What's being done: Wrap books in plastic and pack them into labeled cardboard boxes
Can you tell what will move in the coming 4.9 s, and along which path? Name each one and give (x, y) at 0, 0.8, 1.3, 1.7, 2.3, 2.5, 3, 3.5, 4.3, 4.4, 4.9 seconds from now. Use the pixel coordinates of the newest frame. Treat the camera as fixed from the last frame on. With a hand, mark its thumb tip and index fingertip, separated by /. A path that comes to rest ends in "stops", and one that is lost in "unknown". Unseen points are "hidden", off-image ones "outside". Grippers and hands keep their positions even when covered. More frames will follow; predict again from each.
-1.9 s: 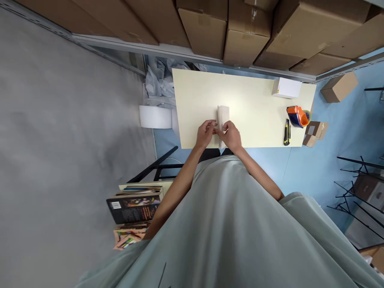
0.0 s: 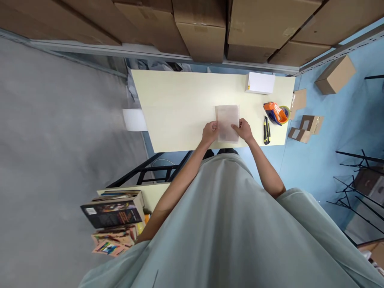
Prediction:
plastic-wrapped book: (227, 123) (201, 125) (200, 125) (217, 126) stops
black and yellow utility knife: (266, 130) (266, 130) (266, 130) (266, 130) (266, 127) (255, 127) (206, 119) (202, 120) (200, 120) (199, 120) (200, 128)
left hand: (218, 127)/(219, 123) (190, 127)/(192, 121) (191, 129)/(192, 123) (207, 130)/(207, 125) (206, 130)/(206, 124) (207, 130)/(206, 125) (196, 111)/(194, 119) stops
right hand: (231, 125)/(239, 125) (211, 126)/(214, 124) (205, 128)/(212, 128) (222, 128)/(227, 129) (263, 132)/(267, 126) (253, 131)/(256, 126) (207, 124)/(209, 118) (204, 125)/(206, 119) (203, 126)/(204, 120) (204, 126)/(204, 120) (205, 133)/(205, 128)

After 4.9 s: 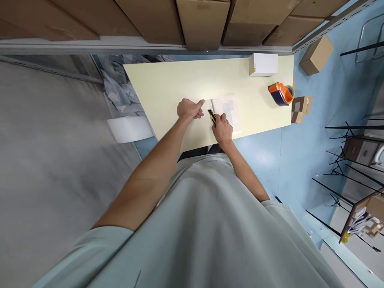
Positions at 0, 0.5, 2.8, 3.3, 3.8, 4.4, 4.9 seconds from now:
plastic-wrapped book: (227, 112) (227, 112) (248, 113) (247, 110) (242, 107) (229, 112) (243, 100)
black and yellow utility knife: (212, 118) (219, 137) hidden hidden (260, 112) stops
left hand: (205, 102)/(201, 109) (204, 101)/(200, 108) (213, 127)/(206, 118) (234, 114)/(228, 116) (221, 105)/(215, 106) (229, 114)/(219, 113) (253, 135)/(245, 112)
right hand: (218, 123)/(215, 119) (225, 143)/(221, 139) (253, 113)/(260, 110) (257, 110)/(259, 107) (258, 106)/(255, 106) (241, 110)/(245, 105) (233, 118)/(232, 108)

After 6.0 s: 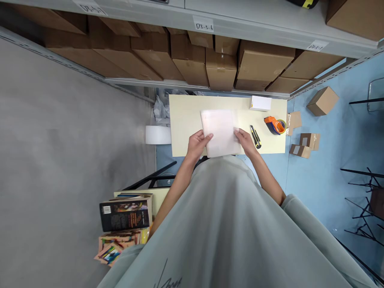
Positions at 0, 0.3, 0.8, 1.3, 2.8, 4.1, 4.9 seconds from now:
plastic-wrapped book: (220, 133) (216, 129) (221, 132) (201, 130) (179, 112) stops
left hand: (214, 134)/(212, 132) (217, 133)/(214, 132) (206, 130)/(200, 124) (190, 131)/(192, 129) (155, 162)/(160, 159) outside outside
right hand: (234, 128)/(231, 129) (217, 133)/(220, 126) (227, 127)/(224, 129) (205, 126)/(208, 128) (178, 144)/(183, 142) outside outside

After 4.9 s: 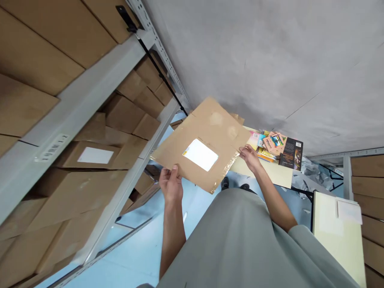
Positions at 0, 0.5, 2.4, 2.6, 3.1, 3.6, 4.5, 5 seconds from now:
brown cardboard box with white label: (201, 144) (281, 152) (375, 262) (378, 265) (383, 270) (382, 270) (377, 267) (371, 264)
left hand: (176, 165)/(172, 166) (259, 154)/(255, 146) (383, 243)/(367, 232) (376, 243)/(370, 236) outside/(377, 240) (380, 250)/(375, 244) (368, 249)/outside (369, 247)/(365, 241)
right hand: (239, 149)/(244, 149) (303, 184)/(299, 183) outside/(369, 287) outside outside outside (373, 285)/outside outside/(372, 284)

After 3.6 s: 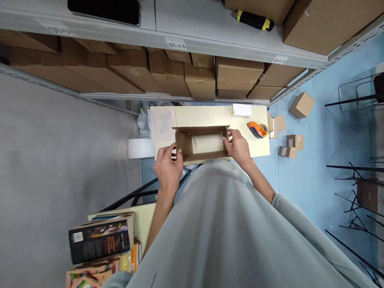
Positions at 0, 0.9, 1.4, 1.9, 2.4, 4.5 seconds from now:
brown cardboard box with white label: (202, 144) (204, 141) (204, 143) (208, 141) (220, 142) hidden
orange and blue tape dispenser: (257, 130) (257, 130) (257, 130) (257, 130) (257, 130) (222, 143)
left hand: (179, 150)/(177, 144) (188, 148)/(168, 124) (185, 147)/(183, 142) (190, 140)/(184, 137) (204, 138)/(201, 135) unknown
right hand: (222, 137)/(225, 132) (221, 143)/(229, 120) (222, 145)/(222, 139) (228, 137)/(229, 132) (240, 140)/(238, 134) (221, 149)/(233, 145)

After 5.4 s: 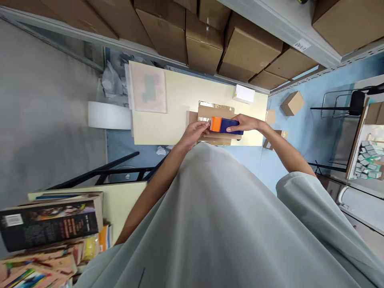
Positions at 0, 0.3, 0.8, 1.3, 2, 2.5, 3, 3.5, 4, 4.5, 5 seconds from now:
brown cardboard box with white label: (215, 125) (215, 125) (215, 125) (215, 125) (215, 125) (215, 125) (215, 125) (217, 124) (217, 126) (221, 127) (223, 127)
orange and blue tape dispenser: (226, 126) (226, 126) (225, 125) (225, 126) (226, 127) (225, 125) (223, 125) (224, 126) (225, 127) (231, 129) (264, 129)
left hand: (211, 122)/(210, 126) (211, 123)/(210, 126) (210, 123)/(208, 125) (209, 125)/(209, 124) (197, 124)/(195, 125) (192, 121)/(191, 123) (189, 122)/(189, 123) (202, 125)/(197, 121) (216, 138)/(208, 123) (218, 139)/(210, 113) (216, 138)/(208, 113)
right hand: (226, 133)/(235, 130) (226, 132)/(235, 130) (225, 133)/(233, 130) (224, 133)/(233, 130) (225, 134)/(236, 133) (221, 131)/(235, 132) (217, 131)/(232, 130) (219, 132)/(233, 131) (220, 133)/(231, 131) (226, 135)/(236, 134) (262, 133)/(269, 135)

